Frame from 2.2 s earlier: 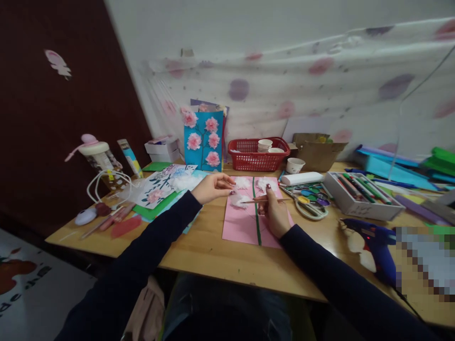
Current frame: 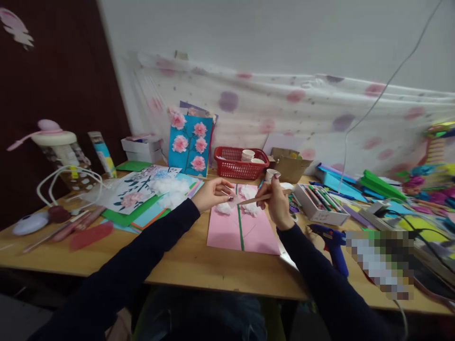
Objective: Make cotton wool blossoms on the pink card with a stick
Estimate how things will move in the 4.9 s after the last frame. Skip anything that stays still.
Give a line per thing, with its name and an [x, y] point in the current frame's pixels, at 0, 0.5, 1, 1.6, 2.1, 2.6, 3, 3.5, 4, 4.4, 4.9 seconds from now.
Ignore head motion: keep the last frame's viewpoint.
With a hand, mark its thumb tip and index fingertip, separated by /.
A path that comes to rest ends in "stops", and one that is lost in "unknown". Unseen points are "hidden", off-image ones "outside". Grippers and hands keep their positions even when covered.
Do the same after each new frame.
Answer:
wooden stick: [255, 200] [250, 208] [247, 211] [249, 211] [247, 213] [247, 212] [246, 212] [246, 204] [239, 209] [237, 209] [235, 211]
left hand: [233, 201]/[231, 190] [232, 213]/[231, 202] [235, 214]/[233, 208] [233, 220]/[232, 207] [233, 222]/[233, 208] [232, 222]/[233, 208] [233, 217]/[232, 207] [220, 208]/[221, 197] stops
right hand: [277, 176]/[259, 200] [263, 185]/[253, 206] [261, 187]/[251, 209] [266, 187]/[257, 206] [263, 188]/[253, 209] [260, 191]/[252, 209] [260, 190]/[251, 209] [259, 190]/[250, 205] [243, 196]/[237, 211] [243, 195]/[238, 208] [238, 199]/[234, 212]

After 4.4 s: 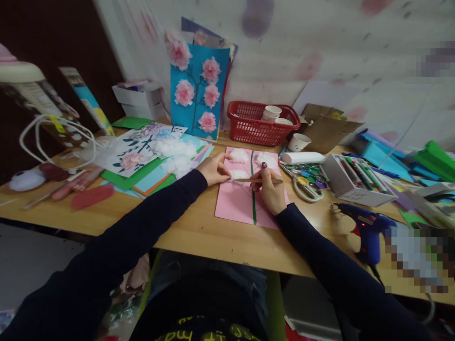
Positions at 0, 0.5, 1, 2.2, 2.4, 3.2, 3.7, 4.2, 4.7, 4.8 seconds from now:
wooden stick: [255, 181] [252, 184] [249, 183] [250, 183] [247, 173] [264, 171] [267, 167] [267, 171] [274, 171] [271, 172]
left hand: [228, 179]/[231, 162] [230, 179]/[233, 162] [229, 180]/[233, 164] [235, 190]/[237, 167] [236, 201]/[241, 173] [232, 197]/[242, 173] [234, 201]/[245, 189] [236, 203]/[246, 181] [222, 170]/[225, 163] [205, 154]/[206, 149]
right hand: [264, 165]/[255, 180] [258, 170]/[250, 184] [253, 169]/[248, 185] [250, 166]/[249, 184] [237, 172]/[241, 182] [257, 169]/[253, 179] [260, 165]/[254, 174] [262, 168]/[255, 177] [271, 165]/[259, 176] [270, 165]/[258, 176]

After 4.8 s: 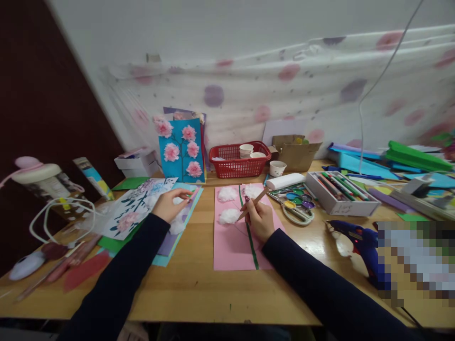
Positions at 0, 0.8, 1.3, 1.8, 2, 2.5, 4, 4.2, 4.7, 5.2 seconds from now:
wooden stick: [252, 206] [249, 206] [249, 202] [245, 207] [242, 208] [239, 211] [244, 205] [251, 203] [246, 205] [248, 205]
left hand: [191, 202]/[192, 196] [187, 209]/[190, 210] [220, 208]/[222, 203] [223, 210]/[219, 203] [226, 208]/[221, 202] [219, 220]/[220, 202] [222, 217]/[221, 204] [223, 216]/[220, 204] [227, 220]/[223, 204] [227, 218]/[220, 205]
right hand: [248, 200]/[243, 212] [243, 203]/[240, 215] [242, 197]/[237, 207] [238, 200]/[235, 212] [230, 206]/[227, 217] [230, 208]/[227, 218] [237, 201]/[237, 208] [245, 196]/[242, 204] [241, 198]/[238, 208] [246, 196]/[243, 206]

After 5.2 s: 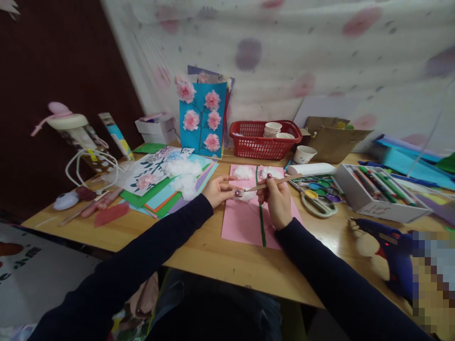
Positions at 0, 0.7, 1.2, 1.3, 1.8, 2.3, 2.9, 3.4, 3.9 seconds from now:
wooden stick: [267, 185] [265, 185] [272, 181] [275, 179] [271, 179] [278, 178] [272, 180] stops
left hand: [242, 194]/[235, 181] [243, 199]/[238, 180] [243, 198]/[237, 180] [242, 196]/[236, 179] [259, 198]/[254, 179] [254, 198]/[254, 178] [254, 196]/[256, 177] stops

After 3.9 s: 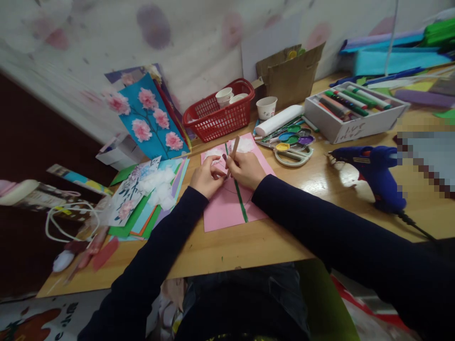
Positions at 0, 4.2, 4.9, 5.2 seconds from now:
wooden stick: [233, 155] [287, 171] [251, 186] [241, 186]
blue hot glue gun: [374, 170] [262, 162] [238, 180] [232, 181]
left hand: [223, 178]/[222, 160] [176, 189]/[180, 176] [221, 181]/[225, 176] [220, 181]/[224, 175]
right hand: [225, 156]/[226, 168] [244, 170]/[258, 183] [220, 184]/[239, 199] [211, 186]/[235, 197]

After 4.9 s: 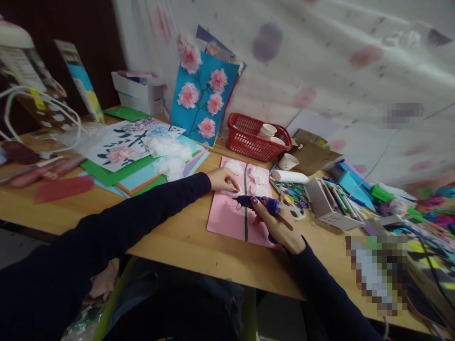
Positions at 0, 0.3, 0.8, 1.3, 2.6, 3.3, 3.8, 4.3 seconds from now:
wooden stick: [282, 220] [271, 214] [270, 215] [271, 216] [281, 217] [271, 215] [270, 214] [276, 215]
right hand: [255, 201]/[257, 221] [245, 197]/[252, 217] [244, 198]/[249, 213] [245, 199]/[251, 214] [255, 201]/[261, 217] [245, 198]/[249, 214] [246, 198]/[250, 215] [250, 200]/[256, 218]

